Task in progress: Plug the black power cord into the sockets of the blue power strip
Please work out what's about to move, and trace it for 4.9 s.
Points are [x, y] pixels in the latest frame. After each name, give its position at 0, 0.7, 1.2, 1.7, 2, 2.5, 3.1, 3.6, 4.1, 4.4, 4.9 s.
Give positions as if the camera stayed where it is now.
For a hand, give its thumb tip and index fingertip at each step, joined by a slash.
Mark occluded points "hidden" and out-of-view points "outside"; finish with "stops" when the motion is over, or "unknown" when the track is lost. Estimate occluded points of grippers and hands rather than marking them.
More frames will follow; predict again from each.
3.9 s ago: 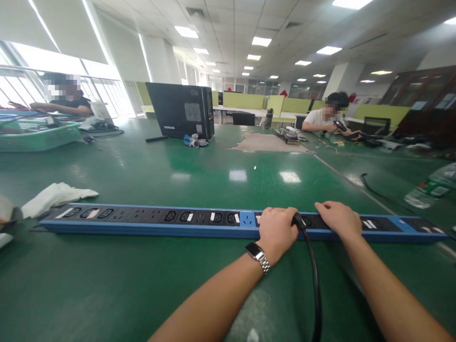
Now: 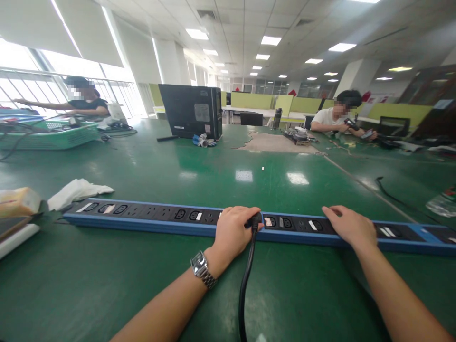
black power cord plug: [254, 221] [303, 219] [309, 225] [238, 199] [203, 211] [202, 213] [202, 212] [253, 217] [245, 212] [253, 218] [295, 217]
left hand: [262, 225]/[262, 212] [312, 222]/[305, 213] [308, 227]/[308, 219] [249, 201]/[246, 192] [214, 213]/[212, 205] [213, 215]/[212, 207] [216, 214]/[213, 205] [262, 221]/[260, 210] [257, 213]/[255, 210] [261, 222]/[259, 211] [307, 222]/[300, 213]

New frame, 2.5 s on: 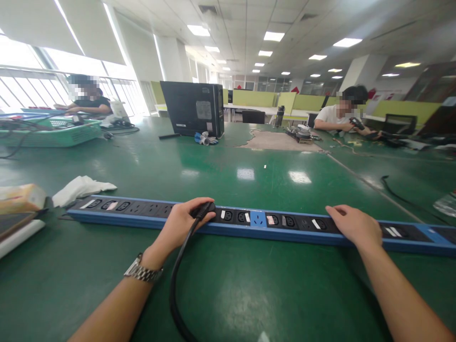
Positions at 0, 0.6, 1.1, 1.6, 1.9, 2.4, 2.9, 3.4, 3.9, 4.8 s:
black power cord plug: [203, 211] [203, 210] [254, 215] [247, 210] [255, 216] [297, 216] [311, 222] [312, 192] [204, 210] [204, 213]
left hand: [215, 213]/[214, 204] [217, 212]/[214, 202] [264, 219]/[261, 208] [258, 211]/[257, 208] [262, 221]/[261, 209] [310, 220]/[303, 211] [311, 223]/[311, 217] [320, 196]/[313, 182] [209, 212]/[209, 201] [214, 212]/[212, 203]

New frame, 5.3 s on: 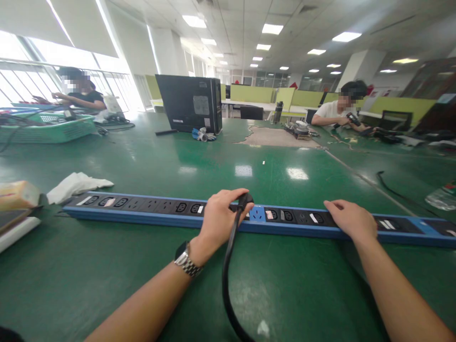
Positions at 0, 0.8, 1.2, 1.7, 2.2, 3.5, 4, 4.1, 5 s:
black power cord plug: [243, 201] [252, 208] [256, 213] [305, 212] [308, 220] [209, 208] [260, 214] [256, 213] [306, 215]
left hand: [249, 206]/[246, 195] [260, 211]/[257, 202] [263, 214]/[261, 203] [312, 217]/[307, 207] [307, 219]/[306, 212] [219, 207]/[215, 198] [262, 218]/[262, 206] [264, 214]/[260, 204] [311, 217]/[307, 209]

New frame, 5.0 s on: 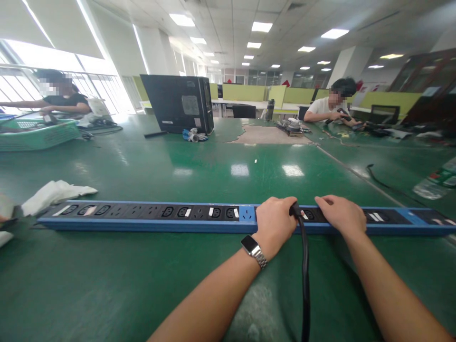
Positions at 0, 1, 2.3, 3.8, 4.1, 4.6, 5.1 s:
black power cord plug: [296, 211] [298, 209] [208, 192] [243, 216] [247, 212] [239, 209] [244, 212]
left hand: [300, 212]/[297, 204] [304, 212]/[299, 204] [217, 195]/[215, 183] [250, 218]/[253, 207] [254, 217]/[255, 206] [246, 211]/[245, 200] [249, 215]/[249, 204]

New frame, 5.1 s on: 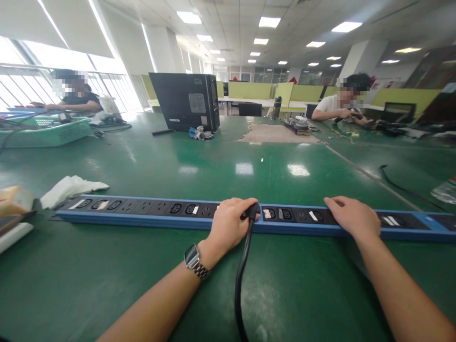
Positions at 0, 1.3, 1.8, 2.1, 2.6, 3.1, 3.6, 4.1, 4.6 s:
black power cord plug: [252, 212] [198, 210] [247, 205] [251, 211] [303, 209] [282, 198] [199, 207] [205, 204] [256, 211]
left hand: [257, 215]/[258, 203] [208, 212]/[207, 202] [256, 210]/[254, 199] [257, 212]/[256, 202] [309, 215]/[308, 204] [286, 202]/[283, 189] [208, 209]/[209, 199] [213, 205]/[213, 195] [256, 214]/[259, 203]

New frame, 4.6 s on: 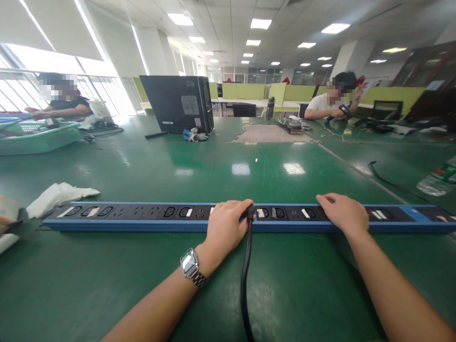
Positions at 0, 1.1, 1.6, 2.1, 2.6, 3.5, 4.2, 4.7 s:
black power cord plug: [249, 212] [291, 205] [303, 213] [267, 197] [192, 211] [247, 212] [297, 208] [297, 208]
left hand: [249, 215]/[253, 203] [295, 208]/[292, 200] [299, 214]/[302, 206] [274, 201]/[270, 189] [202, 213]/[202, 205] [249, 216]/[252, 205] [300, 211]/[298, 204] [302, 210]/[299, 202]

